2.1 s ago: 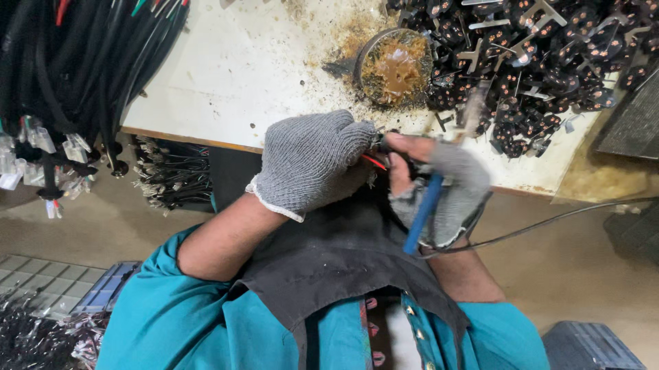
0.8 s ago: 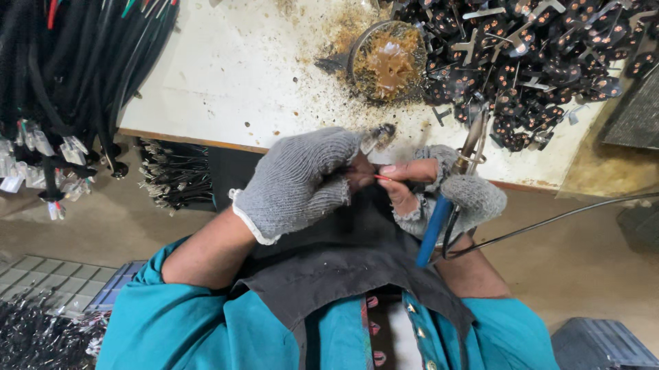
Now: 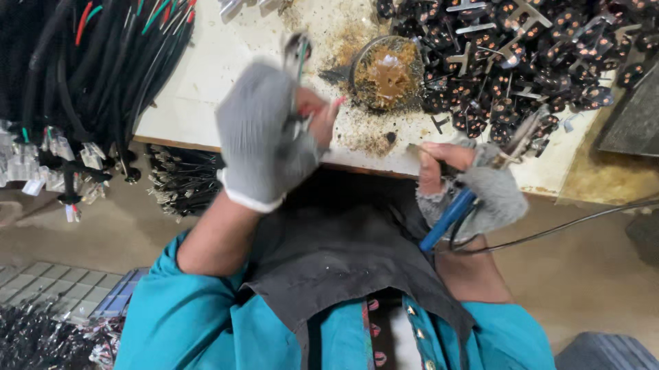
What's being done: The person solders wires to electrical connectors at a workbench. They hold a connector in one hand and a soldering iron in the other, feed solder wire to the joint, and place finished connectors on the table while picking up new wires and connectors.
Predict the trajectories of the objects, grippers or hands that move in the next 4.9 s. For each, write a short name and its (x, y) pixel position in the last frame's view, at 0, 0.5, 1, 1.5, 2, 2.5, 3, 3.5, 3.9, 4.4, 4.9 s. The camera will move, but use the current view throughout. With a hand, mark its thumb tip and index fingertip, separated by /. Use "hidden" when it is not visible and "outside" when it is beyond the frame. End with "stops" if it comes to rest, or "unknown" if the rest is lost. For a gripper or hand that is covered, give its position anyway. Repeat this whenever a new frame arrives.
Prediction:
blue-handled soldering iron: (479, 185) (475, 176) (469, 182) (458, 207) (437, 218) (434, 193) (438, 191) (446, 233) (430, 232) (421, 233) (414, 235)
black cable with red and green wires: (304, 111) (309, 61) (308, 72) (329, 201) (377, 221) (373, 162) (382, 157) (383, 165) (377, 155) (374, 159) (372, 160)
black connector with metal bracket: (298, 46) (327, 7) (324, 22) (368, 177) (395, 207) (387, 166) (394, 161) (393, 168) (386, 156) stops
left hand: (343, 115)/(319, 117) (347, 66)/(326, 61) (339, 76)/(322, 81) (352, 226)/(341, 215) (371, 252)/(369, 235) (364, 184)/(363, 171) (371, 176)/(373, 165) (379, 177)/(372, 171) (375, 168)/(369, 157) (376, 168)/(370, 150) (374, 172)/(370, 149)
right hand: (427, 156)/(429, 157) (421, 142)/(428, 140) (419, 144)/(425, 145) (394, 186)/(411, 170) (394, 201)/(393, 193) (390, 180)/(408, 184) (403, 173)/(401, 158) (405, 235)/(419, 189) (402, 221)/(409, 207) (399, 226)/(401, 203) (398, 219)/(397, 203)

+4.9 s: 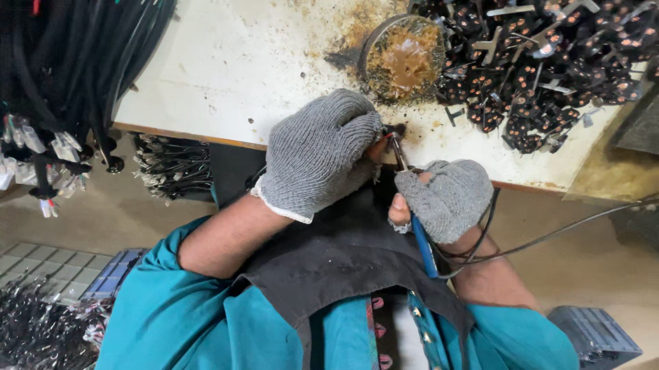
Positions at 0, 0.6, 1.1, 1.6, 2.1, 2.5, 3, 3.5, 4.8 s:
blue-handled soldering iron: (414, 211) (429, 211) (423, 219) (425, 220) (519, 225) (528, 189) (498, 214) (484, 222) (509, 202)
black cable with red and green wires: (379, 136) (382, 135) (381, 140) (381, 139) (381, 159) (385, 167) (390, 164) (392, 163) (390, 170)
black connector with metal bracket: (389, 133) (391, 131) (391, 135) (390, 136) (390, 162) (394, 168) (399, 167) (400, 164) (401, 173)
left hand: (380, 147)/(378, 124) (380, 144)/(379, 124) (384, 147)/(381, 127) (380, 150)/(377, 130) (380, 170)/(375, 157) (388, 174)/(379, 162) (391, 169)/(384, 160) (392, 169)/(384, 158) (389, 179)/(382, 165)
right hand: (398, 195)/(398, 180) (403, 198)/(404, 182) (403, 205)/(404, 190) (401, 198)/(409, 184) (485, 197)/(531, 184) (483, 150)/(540, 154) (453, 176)/(470, 180) (454, 178)/(456, 187) (441, 160)/(519, 150)

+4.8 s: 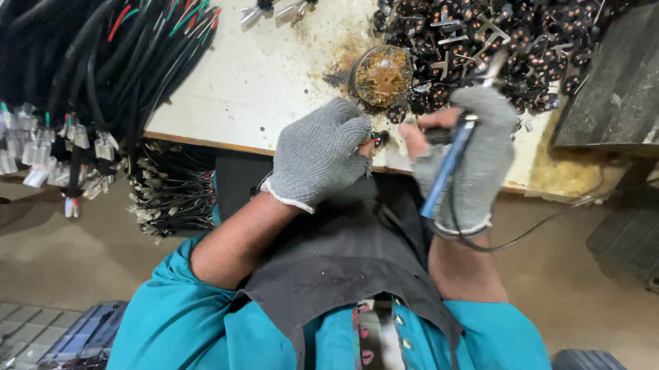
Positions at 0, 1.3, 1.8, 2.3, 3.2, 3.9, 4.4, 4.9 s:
blue-handled soldering iron: (461, 139) (421, 150) (420, 149) (440, 134) (421, 153) (470, 193) (451, 185) (450, 183)
black cable with red and green wires: (370, 138) (340, 148) hidden hidden hidden hidden hidden hidden
black connector with metal bracket: (396, 113) (401, 110) (402, 118) (401, 109) (386, 130) stops
black cable with red and green wires: hidden hidden hidden hidden (226, 127) (361, 188) (380, 183) (372, 169)
left hand: (369, 146)/(363, 133) (324, 161)/(329, 131) (313, 22)/(304, 19) (240, 59)/(235, 57) (63, 108)/(52, 83) (328, 198)/(340, 173) (374, 189)/(372, 179) (370, 178)/(369, 171)
right hand: (407, 117)/(460, 92) (394, 126)/(398, 134) (405, 130)/(404, 123) (399, 120)/(415, 116) (376, 142)/(400, 145) (399, 192)/(400, 183) (391, 181)/(396, 174) (386, 178)/(391, 170)

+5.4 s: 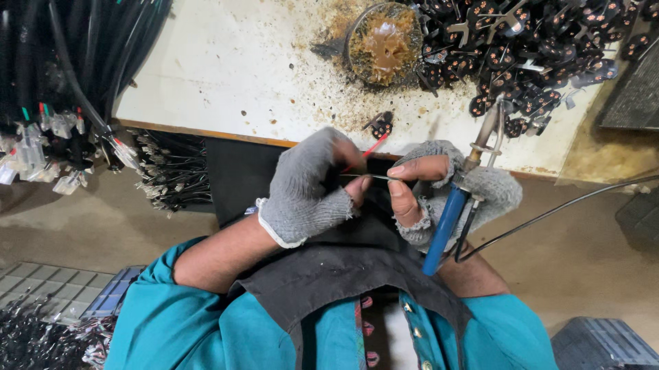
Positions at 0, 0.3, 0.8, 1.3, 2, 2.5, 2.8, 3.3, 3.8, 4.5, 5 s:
blue-handled soldering iron: (462, 187) (461, 175) (446, 139) (436, 138) (437, 194) (427, 202) (414, 201) (425, 204) (416, 205) (444, 192) (426, 209)
black connector with metal bracket: (381, 125) (381, 125) (388, 112) (389, 113) (385, 118) (383, 117) (385, 111) (384, 117) (385, 112) (381, 126) (382, 122)
black cable with red and green wires: (360, 171) (359, 169) (324, 39) (336, 39) (369, 128) (372, 126) (378, 123) (376, 125) (378, 121) (371, 132) (373, 130)
left hand: (367, 187)/(359, 164) (379, 183)/(363, 164) (353, 52)/(331, 49) (361, 46)/(340, 39) (366, 144)/(362, 124) (366, 140)/(361, 119) (365, 139)/(368, 113) (366, 141)/(367, 116) (369, 136)/(369, 111) (364, 147)/(357, 133) (365, 149)/(357, 129)
right hand: (395, 180)/(406, 171) (396, 178)/(402, 169) (404, 121)/(412, 111) (387, 129)/(410, 127) (407, 199)/(422, 170) (400, 184)/(403, 173) (389, 175)/(399, 197) (396, 188)/(401, 176) (394, 184)/(406, 203) (412, 178)/(428, 172) (403, 190)/(407, 182)

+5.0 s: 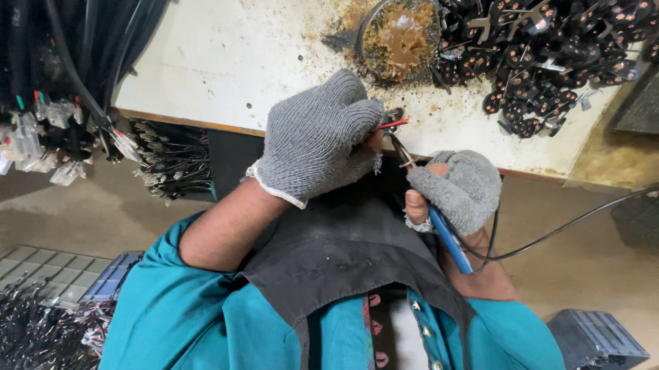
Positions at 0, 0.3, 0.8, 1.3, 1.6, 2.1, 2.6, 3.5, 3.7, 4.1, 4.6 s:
blue-handled soldering iron: (431, 208) (433, 207) (460, 164) (471, 155) (471, 148) (479, 153) (487, 157) (484, 172) (507, 158) (516, 131) (498, 143)
black connector with metal bracket: (391, 118) (390, 120) (390, 123) (392, 116) (392, 118) (394, 133) (404, 108) (402, 112) (355, 13) outside outside
black cable with red and green wires: (382, 126) (380, 128) (381, 129) (381, 125) (384, 126) (387, 152) (386, 150) (386, 158) (344, 68) (340, 7) (333, 23)
left hand: (373, 146)/(366, 125) (373, 145)/(369, 123) (373, 143)/(369, 126) (375, 142)/(370, 121) (374, 144)/(374, 118) (386, 163)/(384, 141) (395, 162)/(387, 143) (392, 168)/(385, 157) (374, 95)/(351, 98) (375, 24)/(354, 13) (368, 33)/(351, 28)
right hand: (408, 187)/(413, 180) (405, 185)/(416, 181) (418, 145)/(457, 132) (411, 142)/(432, 132) (397, 142)/(417, 132) (406, 149)/(418, 140) (411, 158)/(426, 149) (423, 162)/(430, 153) (440, 141)/(448, 135) (441, 109)/(478, 102) (432, 122)/(502, 117)

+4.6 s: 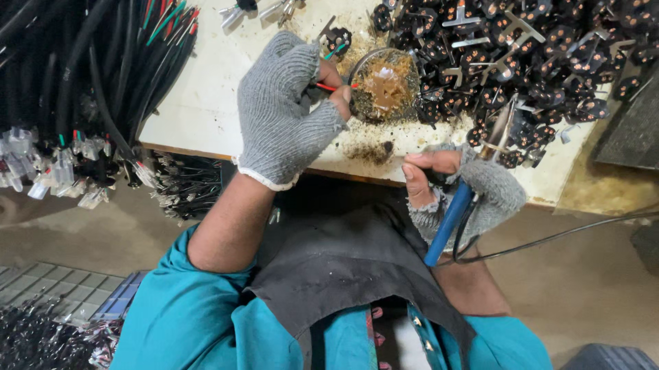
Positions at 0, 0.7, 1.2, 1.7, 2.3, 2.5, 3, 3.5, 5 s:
blue-handled soldering iron: (468, 185) (440, 232) (403, 216) (416, 196) (418, 230) (418, 235) (401, 227) (405, 229) (462, 214)
black connector with metal bracket: (337, 40) (373, 195) (369, 194) (377, 169) (374, 171) (375, 169) (374, 159) (372, 164) (370, 170)
black cable with red and green wires: (317, 85) (328, 212) (334, 208) (358, 170) (361, 172) (365, 166) (364, 159) (363, 163) (361, 169)
left hand: (348, 92)/(332, 89) (353, 239)/(340, 225) (349, 216)/(341, 208) (354, 187)/(352, 171) (364, 178)/(355, 169) (361, 183)/(356, 166) (364, 172)/(357, 154) (362, 174)/(357, 157) (358, 182)/(352, 165)
right hand: (411, 164)/(469, 163) (374, 213)/(399, 191) (375, 196)/(375, 191) (380, 178)/(382, 161) (384, 225)/(403, 189) (402, 208)/(410, 207) (384, 202)/(395, 227) (390, 203)/(394, 217) (414, 198)/(438, 196)

